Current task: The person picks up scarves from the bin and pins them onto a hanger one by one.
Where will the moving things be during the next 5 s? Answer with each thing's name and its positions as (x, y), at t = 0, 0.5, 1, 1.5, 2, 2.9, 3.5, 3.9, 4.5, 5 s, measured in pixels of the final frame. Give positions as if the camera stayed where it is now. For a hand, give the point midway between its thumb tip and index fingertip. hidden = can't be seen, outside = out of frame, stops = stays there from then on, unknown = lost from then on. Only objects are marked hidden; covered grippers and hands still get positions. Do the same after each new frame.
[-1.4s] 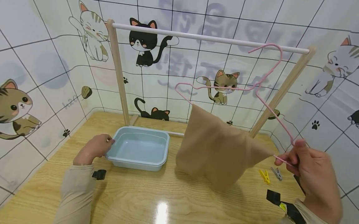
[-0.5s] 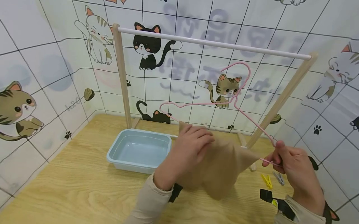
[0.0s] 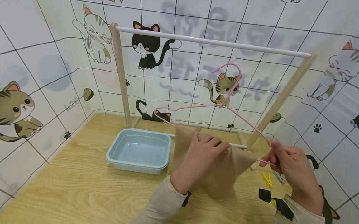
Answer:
pink wire hanger: (225, 106) (217, 107) (216, 106) (222, 107) (227, 107) (233, 109) (230, 107) (229, 107) (231, 107) (228, 107)
tan scarf: (213, 163) (210, 165) (207, 165) (210, 167) (209, 169) (214, 175) stops
left hand: (230, 150) (232, 156) (241, 157) (222, 152) (200, 144) (201, 138) (220, 149) (218, 150) (213, 146) (215, 149)
right hand: (275, 154) (268, 154) (268, 153) (273, 154) (279, 155) (288, 159) (285, 156) stops

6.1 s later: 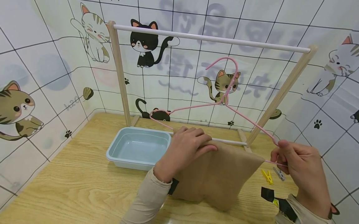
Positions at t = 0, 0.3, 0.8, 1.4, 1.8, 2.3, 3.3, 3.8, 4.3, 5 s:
tan scarf: (211, 170) (210, 170) (208, 169) (207, 169) (207, 169) (210, 171) (207, 171) (207, 171) (207, 172) (201, 167)
left hand: (216, 147) (221, 148) (230, 152) (228, 153) (226, 152) (188, 129) (175, 124) (173, 125) (168, 126) (163, 120)
right hand: (282, 152) (281, 152) (280, 151) (277, 150) (278, 150) (286, 151) (280, 149) (277, 144) (278, 143) (290, 138)

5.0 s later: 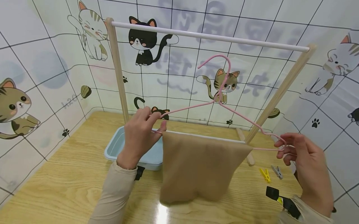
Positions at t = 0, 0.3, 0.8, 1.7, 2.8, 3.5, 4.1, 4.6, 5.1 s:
pink wire hanger: (218, 101) (215, 100) (212, 97) stops
tan scarf: (200, 166) (197, 165) (195, 163) (192, 162) stops
yellow clothespin: (265, 175) (265, 175) (265, 175) (265, 175) (265, 175) (266, 178) (265, 178) (269, 170) (274, 156)
right hand: (288, 137) (293, 139) (290, 144) (277, 155) (264, 165) (263, 170) (265, 168) (272, 161) (284, 150)

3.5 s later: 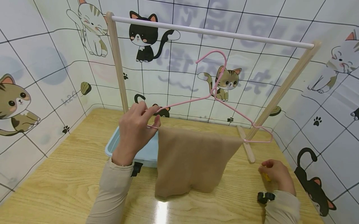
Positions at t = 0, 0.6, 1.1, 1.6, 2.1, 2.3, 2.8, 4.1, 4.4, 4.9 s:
yellow clothespin: (267, 176) (266, 176) (270, 169) (276, 155) (279, 144) (279, 140) (281, 132) (256, 131) (250, 131) (239, 131)
right hand: (264, 168) (266, 166) (272, 159) (285, 148) (288, 140) (287, 136) (288, 130) (263, 131) (259, 132) (250, 132)

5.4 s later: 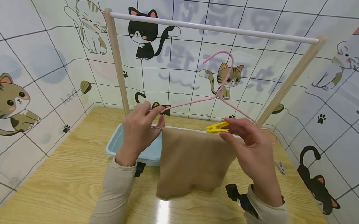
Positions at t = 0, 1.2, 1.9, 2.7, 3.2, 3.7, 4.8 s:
pink wire hanger: (218, 97) (219, 97) (220, 98) (219, 98) (217, 96) (214, 94) (211, 92)
yellow clothespin: (217, 128) (175, 130) (170, 130) (172, 126) (170, 126) (167, 124) (165, 124)
right hand: (225, 128) (180, 128) (174, 127) (174, 123) (181, 126) (201, 128) (276, 122)

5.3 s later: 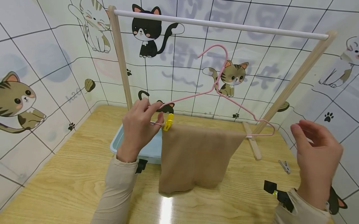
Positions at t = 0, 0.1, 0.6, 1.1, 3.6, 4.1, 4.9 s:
gray clothespin: (285, 167) (285, 167) (285, 167) (285, 167) hidden (285, 163) (282, 159)
right hand: (299, 123) (301, 124) (310, 133) (306, 139) unknown

